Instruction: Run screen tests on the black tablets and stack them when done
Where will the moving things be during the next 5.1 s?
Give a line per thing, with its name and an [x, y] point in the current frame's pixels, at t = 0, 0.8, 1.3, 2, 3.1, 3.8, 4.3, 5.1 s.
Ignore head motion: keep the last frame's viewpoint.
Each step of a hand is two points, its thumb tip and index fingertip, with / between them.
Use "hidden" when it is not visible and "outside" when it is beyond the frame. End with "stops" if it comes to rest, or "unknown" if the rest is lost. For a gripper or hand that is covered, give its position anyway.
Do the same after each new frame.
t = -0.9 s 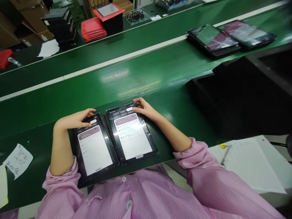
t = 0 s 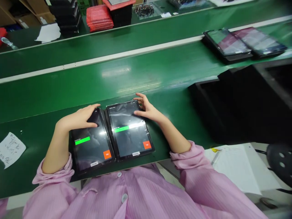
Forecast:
left hand: [98, 125]/[100, 105] [97, 132]/[102, 107] [97, 131]/[99, 105] [93, 123]/[95, 110] [98, 113]/[102, 110] [100, 122]/[104, 119] [101, 122]/[104, 119] [100, 122]/[100, 111]
right hand: [133, 114]/[135, 93] [137, 106]/[130, 104] [138, 105]/[130, 99] [143, 103]/[133, 105] [141, 107]/[141, 104] [140, 114]/[141, 110] stops

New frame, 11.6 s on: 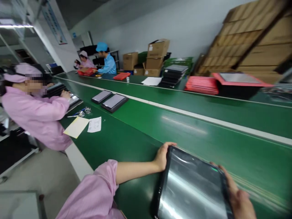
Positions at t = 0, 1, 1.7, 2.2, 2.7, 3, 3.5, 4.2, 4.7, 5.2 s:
black tablet in clear film: [194, 190] hidden [218, 181] [220, 141] outside stops
black tablet on foam tray: [115, 101] [115, 101] [115, 101] [115, 101] [115, 101] [115, 101] [115, 101] [147, 112] [174, 145] [177, 145]

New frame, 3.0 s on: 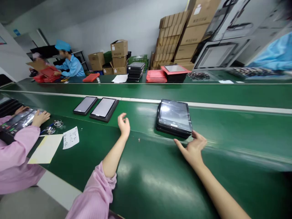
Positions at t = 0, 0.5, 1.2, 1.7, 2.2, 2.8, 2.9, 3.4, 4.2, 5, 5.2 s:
black tablet on foam tray: [104, 108] [104, 108] [120, 110] [145, 132] [148, 130] [152, 135] [155, 140] [172, 166] stops
black tablet in clear film: [85, 105] [85, 105] [85, 105] [85, 105] [85, 105] [102, 105] [104, 107] [127, 133] [128, 156] stops
left hand: [125, 118]/[124, 114] [94, 115]/[100, 112] [123, 116]/[125, 118] [155, 150]/[158, 149] [106, 112]/[107, 110] [96, 112]/[101, 112] [101, 113]/[106, 112] [119, 154]/[124, 156] [112, 121]/[117, 121] [116, 144]/[118, 124] [113, 149]/[117, 126]
right hand: [174, 139]/[192, 129] [181, 138]/[191, 131] [183, 138]/[182, 135] [170, 144]/[162, 140] [166, 147]/[165, 145] [168, 156]/[170, 156] [171, 165]/[173, 165] [204, 212]/[195, 199] [193, 152]/[186, 148] [196, 169]/[178, 159] [185, 174]/[170, 166]

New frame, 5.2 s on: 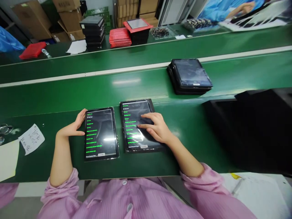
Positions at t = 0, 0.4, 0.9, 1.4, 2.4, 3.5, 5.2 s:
left hand: [87, 133]/[85, 109] [89, 140]/[88, 111] [91, 132]/[83, 107] [91, 132]/[83, 107] [110, 119]/[109, 118] [109, 101]/[111, 106] [116, 109]/[122, 108]
right hand: [147, 129]/[138, 126] [148, 128]/[139, 126] [146, 126]/[139, 121] [144, 127]/[140, 116] [152, 102]/[142, 104] [153, 101]/[144, 100] unknown

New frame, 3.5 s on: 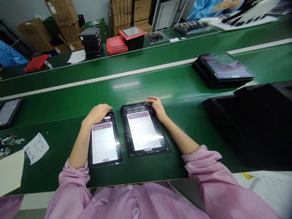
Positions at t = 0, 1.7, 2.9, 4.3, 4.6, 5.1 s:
left hand: [109, 106]/[112, 111] [117, 113]/[123, 112] [106, 126]/[110, 108] [105, 131]/[115, 121] [105, 131]/[116, 123] [105, 131]/[115, 120]

